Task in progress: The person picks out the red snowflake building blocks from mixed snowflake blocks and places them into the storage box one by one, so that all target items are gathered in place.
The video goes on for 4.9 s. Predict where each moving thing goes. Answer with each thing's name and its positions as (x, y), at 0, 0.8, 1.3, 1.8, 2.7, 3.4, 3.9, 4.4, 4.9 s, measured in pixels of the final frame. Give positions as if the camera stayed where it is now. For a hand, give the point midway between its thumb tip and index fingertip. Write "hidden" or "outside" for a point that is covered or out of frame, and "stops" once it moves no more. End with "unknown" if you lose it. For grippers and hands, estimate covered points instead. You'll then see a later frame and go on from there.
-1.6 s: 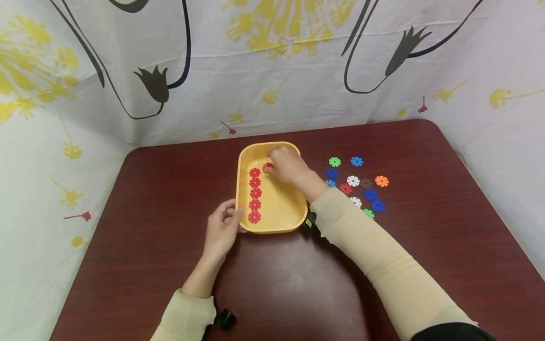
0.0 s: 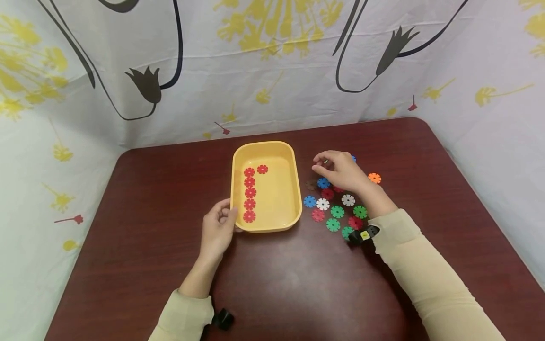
red snowflake block: (338, 189) (338, 187) (339, 185) (338, 183) (334, 172) (316, 161) (297, 162) (283, 161) (270, 162)
right hand: (318, 166) (342, 187) (343, 186) (342, 185) (336, 175) (317, 163) (299, 164) (284, 164) (271, 165)

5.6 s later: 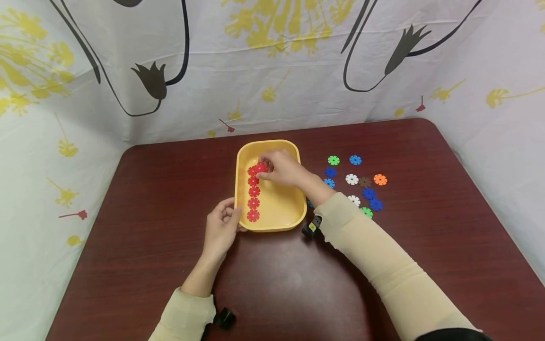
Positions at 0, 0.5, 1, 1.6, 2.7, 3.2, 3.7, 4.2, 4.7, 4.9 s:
red snowflake block: (261, 168) (264, 176) (266, 179) stops
right hand: (263, 171) (267, 180) (269, 179) (286, 157) (325, 174) (336, 189) (340, 194) stops

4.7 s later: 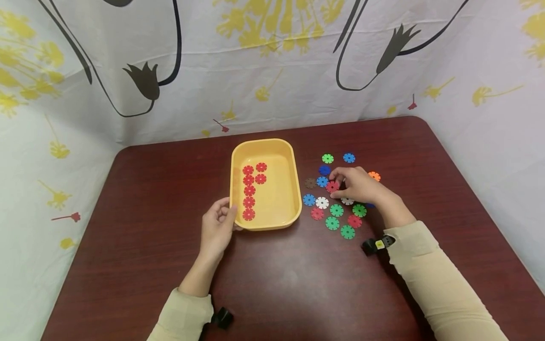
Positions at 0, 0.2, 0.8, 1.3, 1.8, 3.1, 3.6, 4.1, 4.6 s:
red snowflake block: (333, 187) (334, 187) (335, 187) (333, 184) (322, 172) (278, 170) (264, 177) (260, 186) (261, 190)
right hand: (335, 189) (335, 190) (336, 190) (335, 187) (323, 176) (280, 174) (267, 180) (263, 190) (266, 192)

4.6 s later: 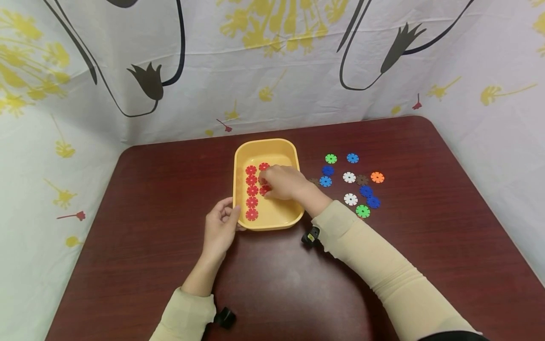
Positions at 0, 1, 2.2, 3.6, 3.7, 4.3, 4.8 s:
right hand: (269, 192) (283, 167) (313, 187) (325, 218) (323, 216) stops

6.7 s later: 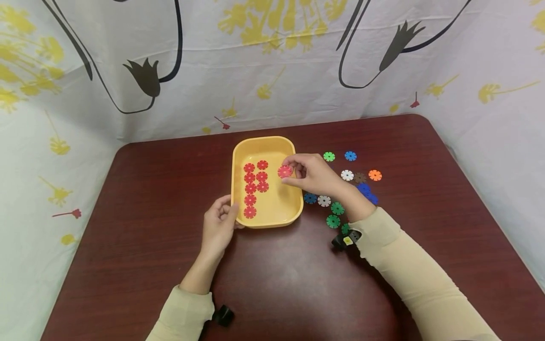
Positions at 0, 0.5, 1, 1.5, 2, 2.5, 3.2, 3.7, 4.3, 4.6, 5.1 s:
red snowflake block: (285, 171) (268, 177) (261, 186) (262, 197) stops
right hand: (287, 175) (270, 179) (264, 190) (264, 202) (262, 194) (272, 177) (301, 177) (316, 180) (334, 192) (343, 202) (357, 215)

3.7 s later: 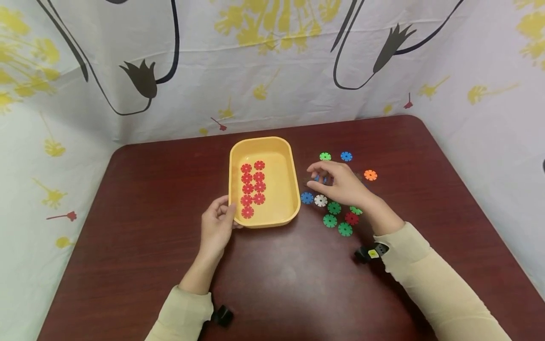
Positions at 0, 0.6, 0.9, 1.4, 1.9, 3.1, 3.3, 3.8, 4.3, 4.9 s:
red snowflake block: (352, 219) (352, 219) (352, 219) (352, 219) (354, 220) (352, 216) (351, 215) (334, 194) (317, 184) (287, 182)
right hand: (312, 180) (331, 192) (339, 201) (353, 214) (358, 224) (353, 223) (352, 220) (337, 200) (319, 189) (289, 187)

